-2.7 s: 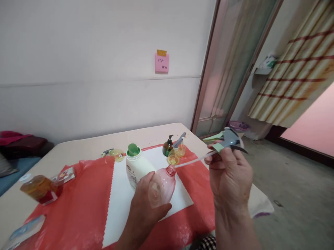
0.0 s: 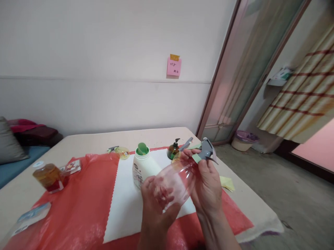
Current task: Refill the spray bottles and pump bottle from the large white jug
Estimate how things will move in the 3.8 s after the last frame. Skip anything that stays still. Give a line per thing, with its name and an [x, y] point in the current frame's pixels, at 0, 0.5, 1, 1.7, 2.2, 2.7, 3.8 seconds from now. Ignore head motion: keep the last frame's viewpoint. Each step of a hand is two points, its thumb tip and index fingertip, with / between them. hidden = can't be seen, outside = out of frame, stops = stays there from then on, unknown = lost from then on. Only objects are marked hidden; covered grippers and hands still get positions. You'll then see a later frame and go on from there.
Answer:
pink clear bottle: [175, 183] [179, 186] [183, 188] [183, 188] [187, 196] [107, 167] [116, 165]
grey and green spray head: [206, 151] [208, 151] [211, 154] [209, 153] [133, 149] [75, 146] [110, 150]
left hand: [175, 194]/[154, 178] [166, 186]/[163, 174] [161, 188]/[166, 176] [185, 228]/[160, 175] [188, 244]/[170, 181] [116, 169]/[103, 160] [118, 169]/[112, 167]
right hand: [200, 157]/[197, 153] [207, 157]/[201, 153] [212, 159]/[203, 156] [207, 159]/[199, 156] unknown

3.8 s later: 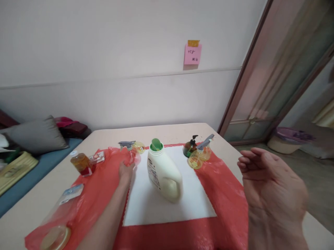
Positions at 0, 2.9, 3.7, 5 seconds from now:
yellow textured bottle: [196, 160] [167, 191] [174, 164] [181, 129]
left hand: [134, 162]/[129, 160] [139, 204]/[179, 191] [167, 181]/[151, 160] [137, 165]/[139, 164]

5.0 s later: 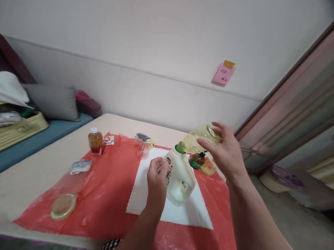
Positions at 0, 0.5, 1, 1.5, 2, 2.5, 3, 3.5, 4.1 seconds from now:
yellow textured bottle: [199, 139] [196, 135] [210, 166] [175, 161] [181, 164] [197, 190] [201, 191] [201, 191] [205, 188]
grey and green spray head: hidden hidden hidden hidden [192, 176] [316, 183] [242, 169] [240, 169] [257, 171]
left hand: [165, 160]/[163, 159] [165, 160]/[162, 160] [174, 165]/[173, 167] [187, 171]/[171, 152] [192, 174]/[175, 153] [198, 204]/[194, 175] [205, 207]/[195, 176] [207, 206]/[195, 175] [202, 196]/[187, 168]
right hand: [198, 138]/[211, 123] [192, 131]/[206, 119] [209, 171]/[221, 156] [211, 174]/[205, 172] [188, 176]/[190, 177] [294, 182]/[295, 186] [235, 181]/[223, 168] [234, 181]/[223, 169] [245, 178]/[239, 170]

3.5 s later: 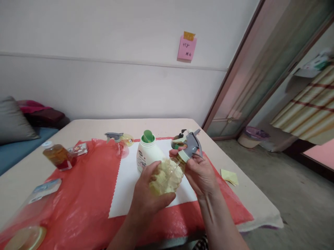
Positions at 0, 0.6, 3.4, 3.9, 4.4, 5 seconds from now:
yellow textured bottle: [167, 176] [166, 175] hidden hidden [118, 161] [118, 161]
grey and green spray head: [190, 145] [201, 145] hidden hidden [106, 149] [106, 149]
left hand: [172, 190]/[161, 163] [160, 184]/[145, 160] unknown
right hand: [188, 159]/[182, 149] [196, 153]/[192, 147] [232, 141]/[230, 142] [206, 148]/[206, 148] [192, 147]/[192, 148] [195, 133]/[196, 134]

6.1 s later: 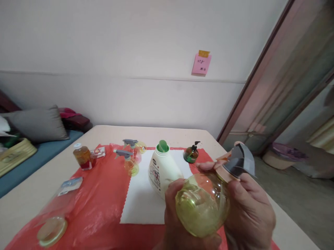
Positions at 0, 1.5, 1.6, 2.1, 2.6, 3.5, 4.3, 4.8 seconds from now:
yellow smooth bottle: [202, 203] [183, 201] [168, 187] [160, 169] [185, 159] [175, 144] [167, 135] [168, 135]
grey and peach spray head: [239, 162] hidden [241, 151] hidden hidden hidden hidden hidden
left hand: [215, 235]/[178, 184] [161, 183]/[197, 198] [149, 176]/[183, 182] [159, 182]/[160, 160] [159, 168]/[156, 160] [144, 161]/[147, 163] stops
right hand: [230, 178]/[217, 167] [301, 169]/[280, 156] [225, 156]/[220, 158] [195, 161]/[191, 160] [185, 168]/[196, 153] [171, 148]/[183, 130] [160, 135]/[171, 120] [161, 136]/[171, 122]

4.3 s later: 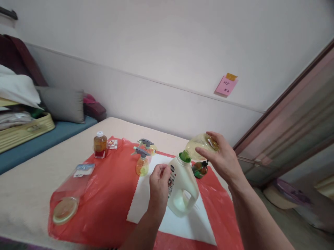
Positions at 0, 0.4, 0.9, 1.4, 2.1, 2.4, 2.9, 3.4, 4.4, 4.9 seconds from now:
yellow smooth bottle: [201, 147] [202, 147] [206, 152] [207, 178] [176, 167] [179, 167] [184, 173] [195, 196] [200, 197] [203, 199]
grey and peach spray head: hidden hidden hidden hidden hidden [186, 177] [201, 167] outside [244, 182] [239, 179]
left hand: [168, 165]/[170, 170] [170, 165]/[171, 170] [172, 166]/[172, 170] [179, 170]/[179, 174] [180, 169]/[174, 156] [183, 171]/[178, 161] [194, 183]/[179, 162] [195, 207]/[194, 179] [202, 211]/[194, 179] [203, 213]/[197, 181]
right hand: [196, 146]/[205, 133] [197, 147]/[205, 135] [203, 152]/[212, 140] [210, 182]/[215, 167] [202, 179]/[200, 178] [184, 184]/[186, 183] [199, 174]/[199, 168] [297, 194]/[309, 187] [234, 185]/[223, 181] [230, 183]/[218, 178]

